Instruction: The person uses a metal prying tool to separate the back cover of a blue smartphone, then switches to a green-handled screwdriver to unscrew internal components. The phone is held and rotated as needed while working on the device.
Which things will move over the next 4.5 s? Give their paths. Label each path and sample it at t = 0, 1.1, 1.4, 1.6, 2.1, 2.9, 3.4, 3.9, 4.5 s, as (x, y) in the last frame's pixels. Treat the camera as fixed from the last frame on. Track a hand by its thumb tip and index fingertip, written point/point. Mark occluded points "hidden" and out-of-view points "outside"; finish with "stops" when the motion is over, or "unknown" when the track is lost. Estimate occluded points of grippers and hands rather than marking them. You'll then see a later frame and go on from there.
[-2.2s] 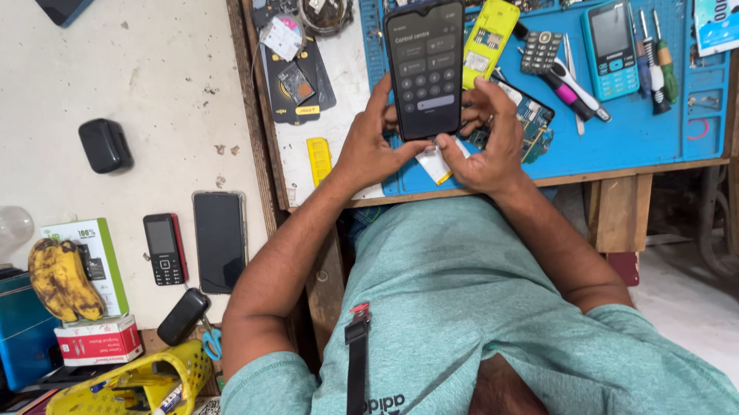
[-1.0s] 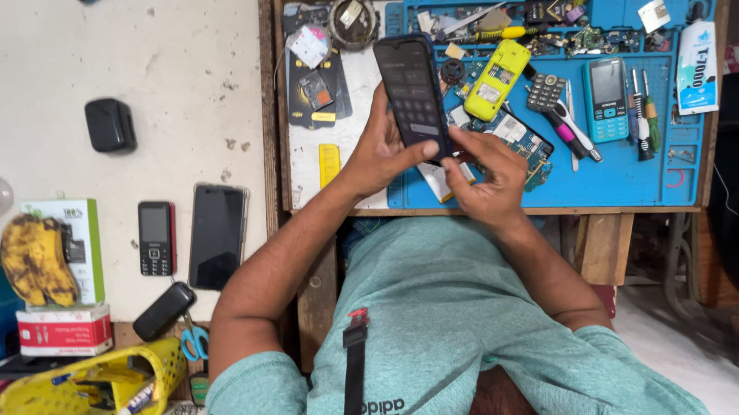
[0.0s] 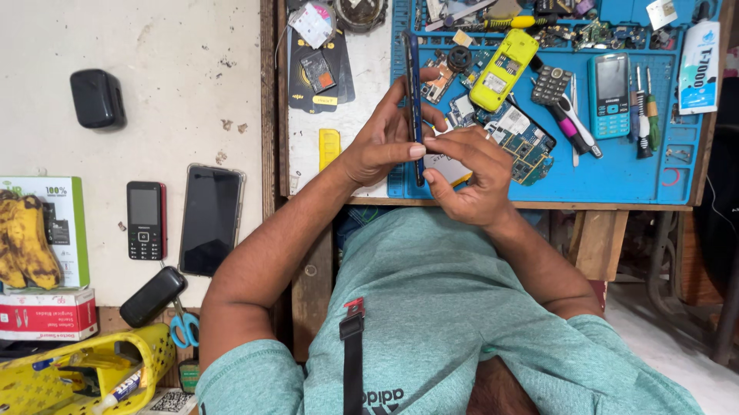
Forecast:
dark blue smartphone: (416, 108) (430, 100) (432, 106) (421, 120) (437, 129) (452, 143) (449, 141) (453, 142) (453, 128)
slim metal prying tool: (574, 119) (574, 119) (574, 119) (574, 119) (574, 119) hidden hidden (613, 133) (535, 153)
left hand: (418, 152)/(432, 71) (445, 149)/(425, 77) (444, 152)/(429, 77) (425, 115)/(411, 82) (427, 128)/(423, 115) (428, 131)/(423, 120) (428, 135)/(426, 125) (428, 139)/(425, 128) (433, 124)/(431, 111)
right hand: (425, 170)/(432, 138) (445, 132)/(462, 93) (455, 118)/(468, 99) (439, 131)/(447, 115) (436, 135)/(448, 123) (606, 112)/(606, 100) (587, 104)/(585, 103) (632, 116)/(634, 111) (495, 142)/(498, 132)

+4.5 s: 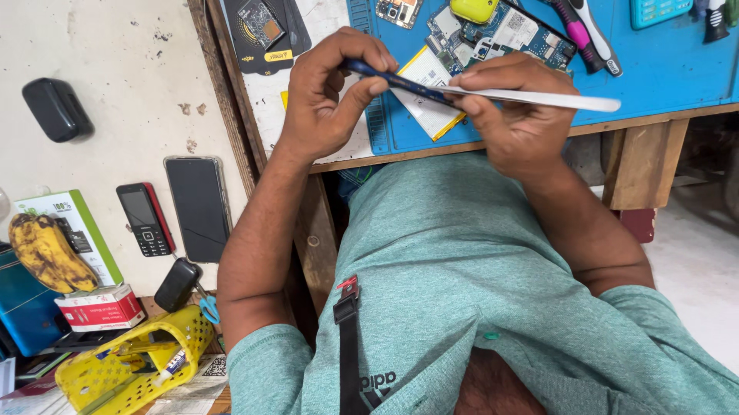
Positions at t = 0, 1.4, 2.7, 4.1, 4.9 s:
slim metal prying tool: (525, 98) (516, 104) (511, 109) (531, 79) (513, 109)
right hand: (466, 96)/(471, 80) (445, 91)/(458, 89) (448, 93)/(461, 91) (459, 86)/(488, 64) (440, 101)/(468, 88)

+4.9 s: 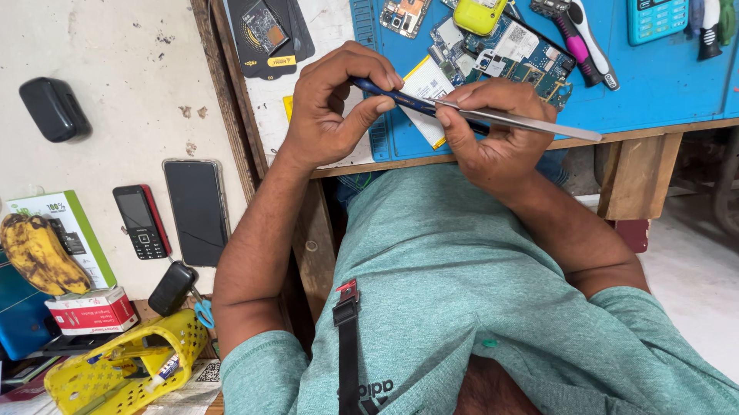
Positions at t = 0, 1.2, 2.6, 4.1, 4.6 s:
slim metal prying tool: (513, 120) (514, 128) (543, 111) (490, 128) (499, 113)
right hand: (442, 111)/(470, 99) (442, 113)/(472, 104) (484, 107)/(508, 83) (428, 119)/(447, 104) (436, 105)/(456, 91)

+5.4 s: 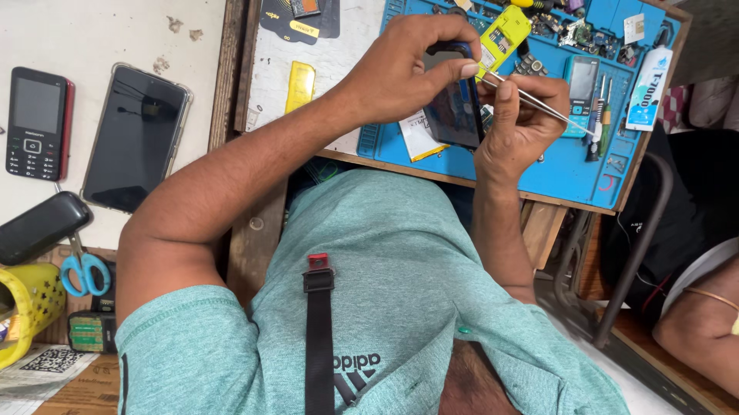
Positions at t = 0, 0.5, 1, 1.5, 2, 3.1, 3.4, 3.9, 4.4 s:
slim metal prying tool: (536, 101) (536, 118) (522, 130) (519, 131) (533, 126) (522, 131) stops
left hand: (469, 68)/(469, 53) (452, 81)/(454, 66) (450, 86)/(454, 70) (451, 85)/(454, 69) (453, 82)/(456, 65) (453, 79)/(457, 65) (455, 81)/(458, 64) (452, 81)/(453, 67) (449, 82)/(449, 67)
right hand: (506, 83)/(516, 83) (508, 99)/(516, 95) (488, 110)/(500, 105) (483, 109)/(499, 105) (500, 105)/(512, 100) (484, 106)/(501, 104) stops

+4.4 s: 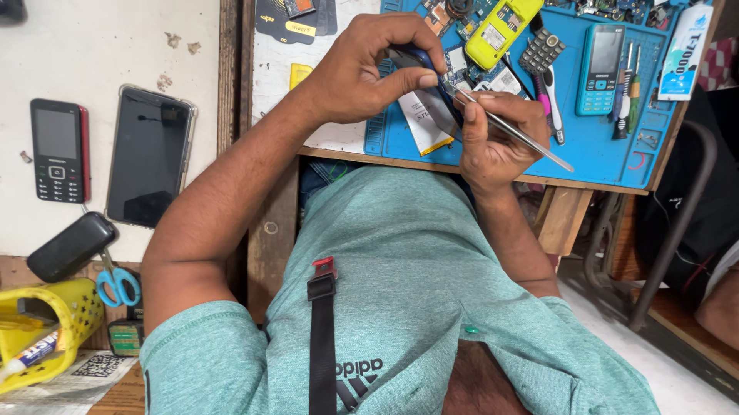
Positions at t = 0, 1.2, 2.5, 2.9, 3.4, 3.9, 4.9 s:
right hand: (471, 103)/(490, 101) (465, 105)/(486, 101) (483, 94)/(500, 92) (479, 101)/(495, 94) (465, 102)/(482, 92) (457, 101)/(477, 92) (483, 118)/(497, 112)

